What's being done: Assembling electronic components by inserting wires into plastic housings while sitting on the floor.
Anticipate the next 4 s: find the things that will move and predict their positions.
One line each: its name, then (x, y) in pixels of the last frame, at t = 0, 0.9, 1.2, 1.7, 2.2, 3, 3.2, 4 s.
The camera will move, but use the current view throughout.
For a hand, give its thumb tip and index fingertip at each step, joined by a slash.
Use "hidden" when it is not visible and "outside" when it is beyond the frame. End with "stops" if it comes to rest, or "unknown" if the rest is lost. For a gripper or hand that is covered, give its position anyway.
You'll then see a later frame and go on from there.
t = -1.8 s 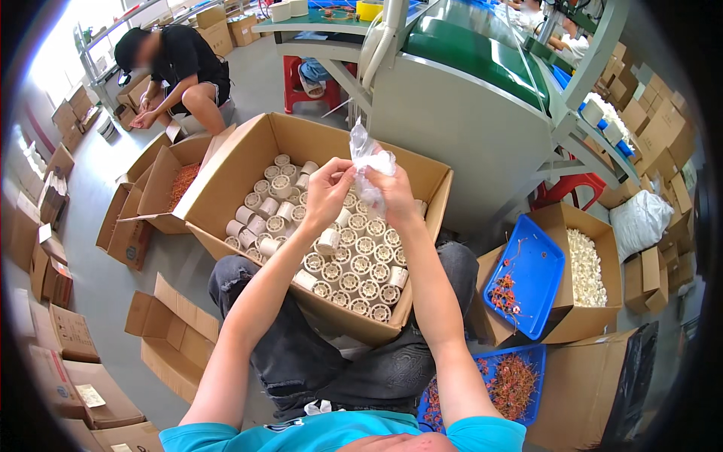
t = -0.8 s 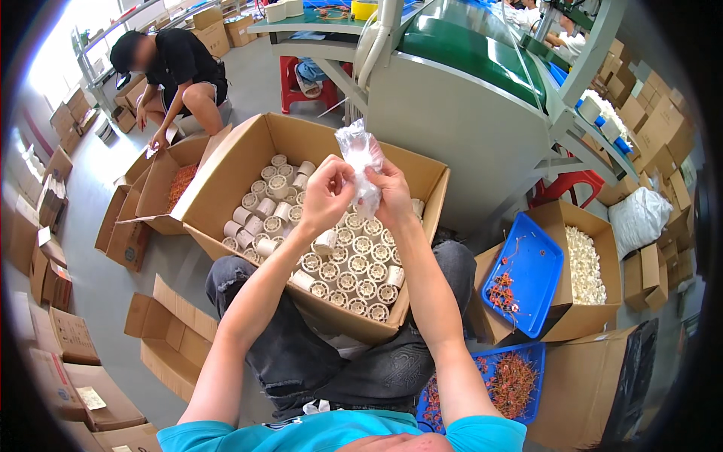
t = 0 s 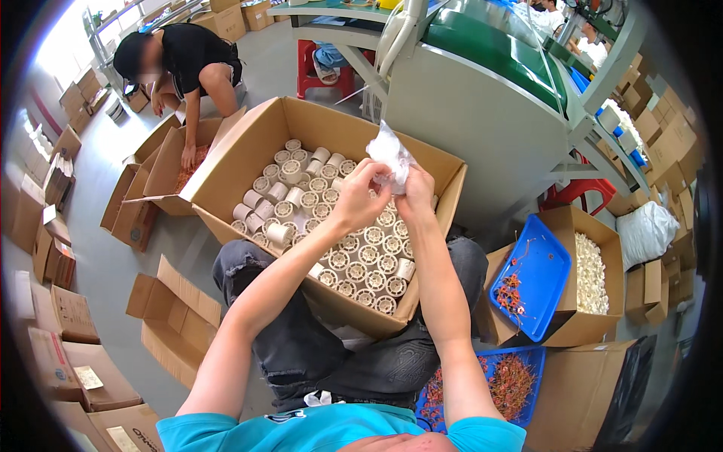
crumpled clear plastic bag: (390, 156) (376, 150) (377, 149) (363, 156) (365, 172) (370, 167) (375, 165) (381, 167)
left hand: (390, 185)/(389, 172) (380, 172)/(382, 168) (382, 180)/(381, 164) (358, 167)/(358, 148) (361, 180)/(361, 166) (360, 177)/(366, 159) (362, 181)/(371, 158) (369, 185)/(377, 158)
right hand: (395, 164)/(392, 149) (382, 173)/(376, 153) (391, 167)/(385, 154) (368, 175)/(360, 153) (372, 183)/(374, 174) (368, 171)/(378, 146) (372, 170)/(379, 145) (384, 172)/(392, 166)

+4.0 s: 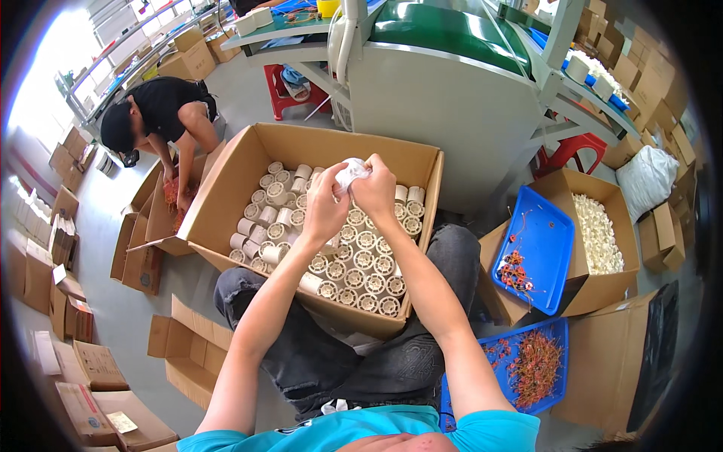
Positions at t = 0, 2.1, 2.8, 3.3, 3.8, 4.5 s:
small handful of wired red ring components: hidden hidden hidden (464, 368) (456, 358) (500, 374)

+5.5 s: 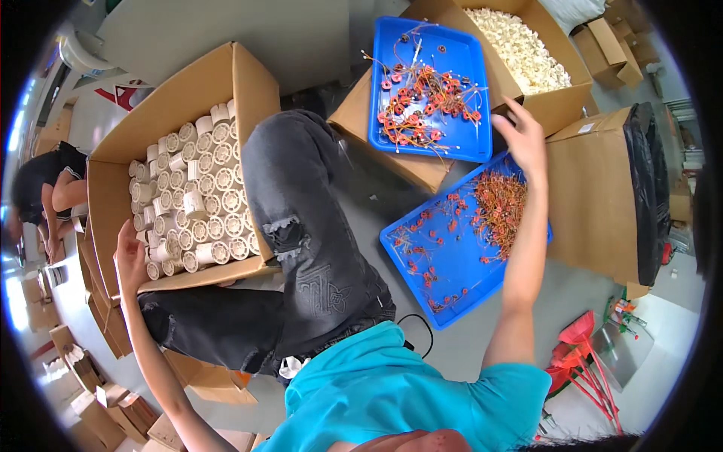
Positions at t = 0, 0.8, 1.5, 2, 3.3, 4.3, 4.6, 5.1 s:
bundle of orange wired components: (499, 203) (493, 202) (550, 230) (610, 174) (443, 104) stops
left hand: (140, 246)/(128, 220) (138, 250)/(133, 221) (151, 243)/(139, 213) (170, 255)/(153, 222) (153, 255)/(139, 238) (163, 236)/(143, 220) (166, 229)/(147, 211) (173, 219)/(159, 197)
right hand: (492, 120)/(497, 101) (482, 210)/(488, 198) (543, 233)/(552, 223) (608, 181)/(612, 158) (434, 51)/(435, 55) (405, 103)/(406, 102) (401, 98)/(401, 95) (628, 106)/(625, 102)

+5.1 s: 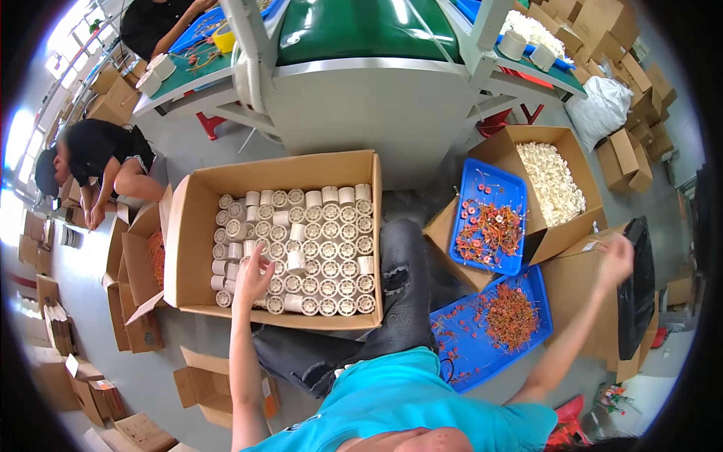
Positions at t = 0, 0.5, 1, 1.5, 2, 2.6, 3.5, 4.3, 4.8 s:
white cylindrical plastic housing: (296, 262) (296, 260) (278, 267) (294, 304) (306, 323) (289, 312) (294, 302) (308, 306) (307, 307)
red ring component with orange wires: hidden hidden hidden (509, 188) (345, 285) (373, 256) (351, 288) (346, 299) (326, 306)
left hand: (272, 265)/(262, 243) (305, 270)/(284, 250) (281, 276)/(270, 253) (307, 314)/(301, 283) (322, 341)/(310, 318) (304, 310)/(283, 296) (301, 304)/(277, 286) (313, 305)/(291, 287) (312, 305)/(295, 287)
right hand: (614, 235)/(613, 232) (606, 245)/(611, 238) (463, 220)/(466, 214) (501, 205)/(502, 200) (320, 296)/(314, 289) (338, 276)/(334, 263) (311, 301)/(302, 290) (299, 312)/(294, 301) (301, 308)/(295, 301)

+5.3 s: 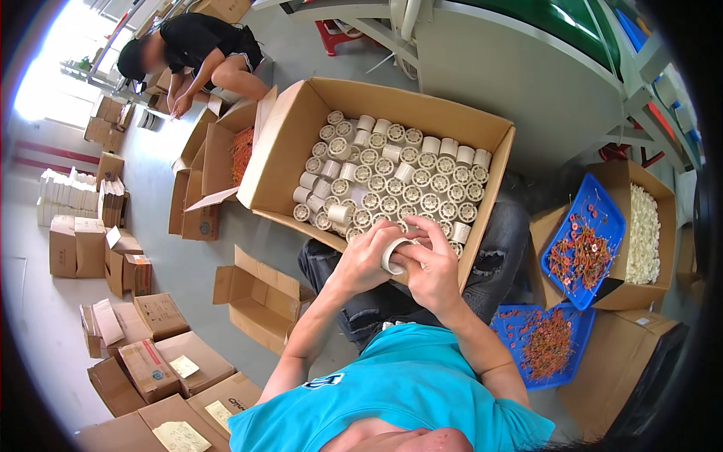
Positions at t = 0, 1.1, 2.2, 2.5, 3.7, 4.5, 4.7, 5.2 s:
white cylindrical plastic housing: (395, 257) outside outside outside outside hidden hidden hidden
white cylindrical plastic housing: hidden hidden hidden (422, 146) (438, 164) (474, 245) (490, 260) (477, 248)
red ring component with orange wires: hidden hidden hidden (573, 254) (547, 231) (514, 226) (516, 237) (517, 233)
left hand: (406, 257)/(400, 234) outside (445, 152)/(441, 135) (452, 148)/(436, 138) (440, 164)/(435, 155) (493, 260)/(475, 225) (496, 271)/(495, 239) (485, 263)/(478, 229)
right hand: (398, 255)/(396, 245) (543, 250)/(549, 239) (610, 233)/(611, 231) (573, 263)/(577, 256) (550, 238)/(554, 228) (519, 231)/(523, 216) (522, 241)/(522, 226) (527, 240)/(523, 227)

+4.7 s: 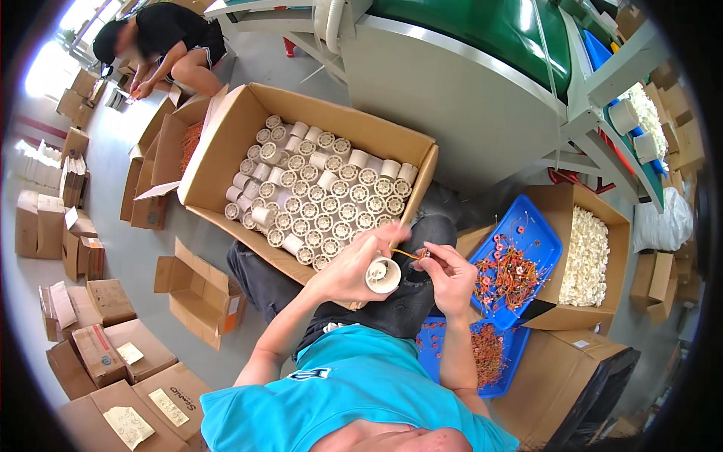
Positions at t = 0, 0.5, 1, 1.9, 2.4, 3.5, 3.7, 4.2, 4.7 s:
white cylindrical plastic housing: (382, 276) (374, 262) (379, 296) (375, 245) (375, 245) (380, 241) (386, 248) (388, 256) (389, 259)
red ring component with orange wires: (416, 255) (417, 251) (410, 259) (415, 254) (404, 255) (393, 257) (394, 248) (390, 255) hidden
left hand: (390, 286)/(387, 256) (383, 277)/(375, 244) (382, 298)/(380, 275) (385, 255)/(382, 224) (384, 253)/(383, 223) (386, 251)/(386, 219) (391, 255)/(390, 227) (397, 264)/(396, 239) (398, 264)/(397, 244)
right hand: (422, 259)/(424, 244) (426, 259)/(423, 246) (425, 256)/(421, 248) (427, 266)/(430, 254) (413, 265)/(414, 252) (399, 264)/(401, 251) (399, 257)/(398, 244) (393, 260)/(390, 247) (390, 263)/(387, 250)

